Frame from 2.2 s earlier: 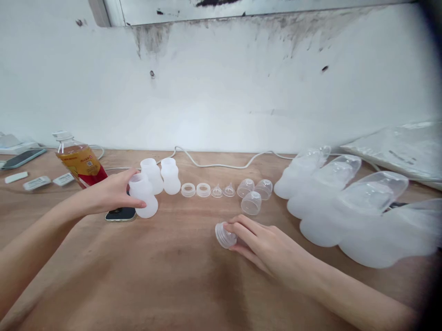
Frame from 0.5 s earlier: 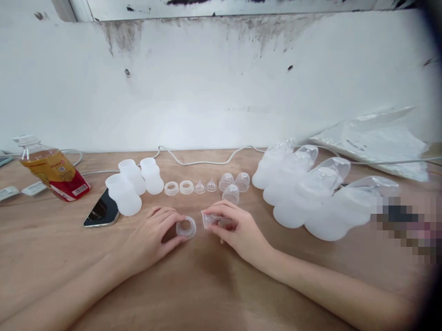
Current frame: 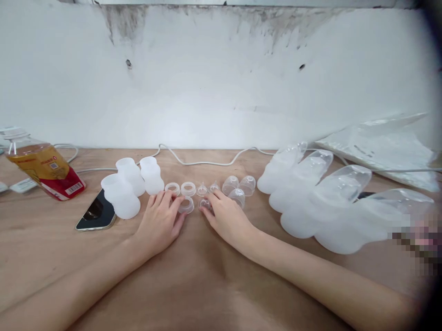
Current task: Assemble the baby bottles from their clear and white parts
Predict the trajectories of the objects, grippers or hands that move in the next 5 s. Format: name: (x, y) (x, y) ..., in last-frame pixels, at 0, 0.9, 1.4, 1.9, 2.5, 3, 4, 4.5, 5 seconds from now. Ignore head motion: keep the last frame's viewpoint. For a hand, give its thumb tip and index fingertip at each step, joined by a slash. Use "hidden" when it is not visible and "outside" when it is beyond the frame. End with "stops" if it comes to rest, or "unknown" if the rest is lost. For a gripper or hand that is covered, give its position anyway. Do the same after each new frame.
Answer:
white bottle body: (305, 213) (305, 213) (218, 253) (191, 264) (195, 271) (161, 238) (187, 249) (182, 253) (185, 256)
white screw ring: hidden hidden (261, 238) (201, 260) (216, 278) (164, 215) (202, 252) (196, 250) (201, 244)
clear silicone nipple: hidden hidden hidden hidden (244, 281) (167, 206) (216, 255) (214, 247) (212, 241)
clear dome cap: (347, 182) (317, 205) (290, 226) (217, 258) (253, 280) (350, 137) (255, 199) stops
left hand: (183, 211)/(185, 199) (183, 214)/(192, 203) (214, 256)/(219, 204) (211, 275)/(218, 242) (239, 310)/(260, 234) (176, 228)/(180, 193) (192, 250)/(205, 225) (183, 257)/(187, 244) (187, 264)/(190, 248)
right hand: (205, 205)/(204, 201) (325, 157)/(349, 137) (278, 240)/(280, 199) (203, 297)/(210, 252) (258, 300)/(240, 260) (323, 161)/(303, 140) (211, 234)/(216, 243) (215, 257)/(195, 240) (207, 253)/(206, 241)

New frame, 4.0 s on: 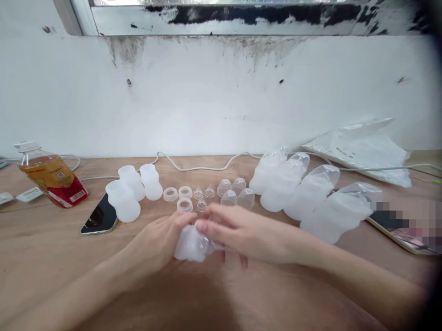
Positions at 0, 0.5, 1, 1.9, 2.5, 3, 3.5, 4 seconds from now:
white bottle body: (183, 243) (179, 248) (181, 250) (144, 196) (144, 192) stops
white screw ring: (195, 243) (192, 244) (196, 239) (199, 232) (196, 241) (182, 249) (170, 205) hidden
clear silicone nipple: (207, 245) (206, 239) (205, 235) (205, 232) (202, 238) (198, 230) (213, 201) (212, 203)
left hand: (188, 243)/(198, 220) (180, 252)/(184, 239) (184, 257)/(187, 243) (152, 196)/(145, 178) (199, 259)/(201, 225) (181, 257)/(189, 239) (163, 211)/(170, 205) (165, 210)/(171, 204)
right hand: (201, 225)/(208, 235) (208, 250)/(190, 235) (201, 245)/(200, 235) (210, 239)/(199, 230) (205, 244)/(199, 239) (202, 224)/(202, 223) (216, 201)/(215, 200) (215, 204)/(215, 203)

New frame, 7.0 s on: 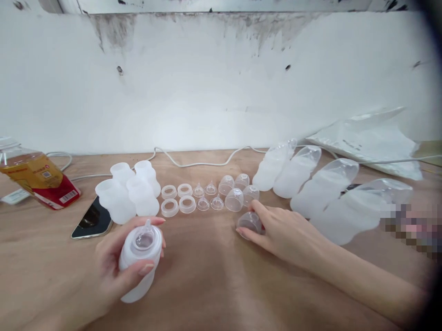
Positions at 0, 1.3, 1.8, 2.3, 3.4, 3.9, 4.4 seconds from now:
white bottle body: (138, 271) hidden (184, 250) (173, 243) (113, 211) (116, 203) (116, 202)
white screw ring: (144, 244) (211, 287) (198, 246) (211, 245) (204, 250) (202, 248) (203, 239)
clear silicone nipple: (146, 234) hidden hidden (227, 253) (209, 248) (207, 246) (211, 238)
right hand: (243, 226)/(256, 222) (222, 295)/(204, 272) (215, 255)/(196, 249) (221, 259)/(197, 254) (212, 266)/(195, 249) (208, 259)/(196, 237) (205, 251)/(210, 239)

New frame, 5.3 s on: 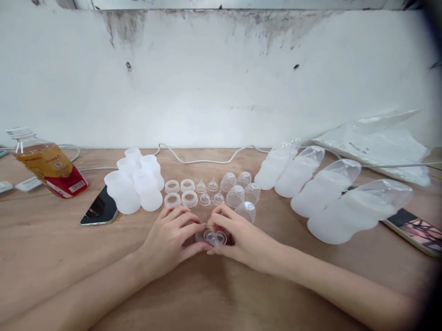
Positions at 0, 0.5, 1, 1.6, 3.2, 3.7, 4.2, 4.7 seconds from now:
white bottle body: (268, 174) (268, 174) (268, 174) (268, 174) (161, 250) stops
clear dome cap: (245, 212) (245, 212) (245, 212) (245, 212) (245, 212) (245, 212) (244, 212) (238, 203)
white screw ring: (204, 236) (193, 217) stops
clear silicone nipple: (216, 238) (210, 214) stops
clear dome cap: hidden hidden hidden hidden (287, 212) (262, 204) hidden hidden
left hand: (209, 242)/(206, 230) (192, 222)/(193, 211) (196, 224)/(197, 206) (196, 224)/(200, 211) (173, 257)/(165, 229) (172, 261)/(163, 237) stops
right hand: (212, 245)/(217, 236) (211, 218)/(213, 217) (218, 221)/(213, 198) (278, 162)/(277, 141) (283, 201)/(281, 184) (258, 204)/(257, 189) (241, 217)/(242, 181) (230, 207)/(231, 177)

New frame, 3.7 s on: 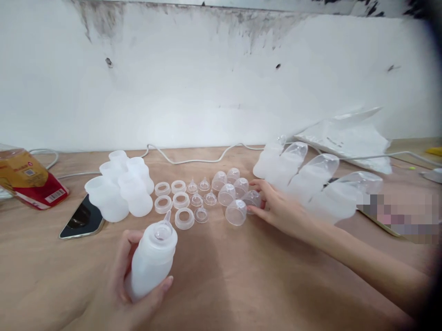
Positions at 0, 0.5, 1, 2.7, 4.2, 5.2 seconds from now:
white bottle body: (150, 265) (150, 262) (152, 264) (144, 237) (132, 198) (132, 198)
clear dome cap: (236, 212) (234, 211) (228, 203) hidden (233, 195) (233, 195)
clear dome cap: (252, 201) hidden hidden (246, 194) stops
white screw ring: (161, 236) (161, 234) (164, 235) (213, 230) (191, 258) (168, 223)
clear silicone nipple: (164, 224) (165, 223) (168, 225) (228, 231) (208, 252) (215, 214)
left hand: (164, 270)/(153, 245) (164, 267)/(154, 243) (166, 268)/(154, 243) (149, 242)/(139, 215) (207, 278)/(201, 232) (163, 229)/(166, 220)
right hand: (248, 202)/(247, 186) (233, 216)/(231, 180) (221, 207)/(221, 176) (231, 239)/(206, 232) (199, 267)/(199, 250) (217, 212)/(220, 214)

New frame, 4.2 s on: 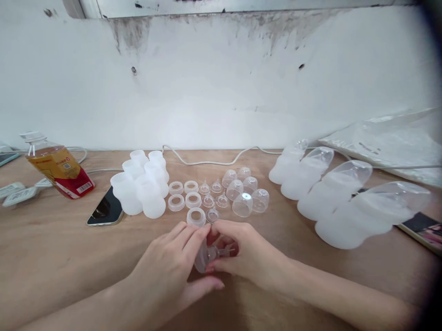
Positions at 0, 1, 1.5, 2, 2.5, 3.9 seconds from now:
white screw ring: (196, 217) (196, 217) (196, 217) (196, 217) (191, 209) hidden
white screw ring: (202, 257) (181, 221) hidden hidden hidden hidden
clear silicone nipple: (220, 252) (227, 216) (226, 214) hidden hidden (228, 213)
left hand: (218, 278)/(213, 232) (176, 226)/(179, 218) (177, 216)/(180, 210) (174, 212)/(178, 210) (174, 211)/(177, 208) (212, 192)/(209, 192)
right hand: (210, 266)/(210, 249) (229, 215)/(233, 217) (226, 213)/(230, 214) (204, 222)/(201, 208) (198, 210)/(202, 215) (223, 197)/(227, 193)

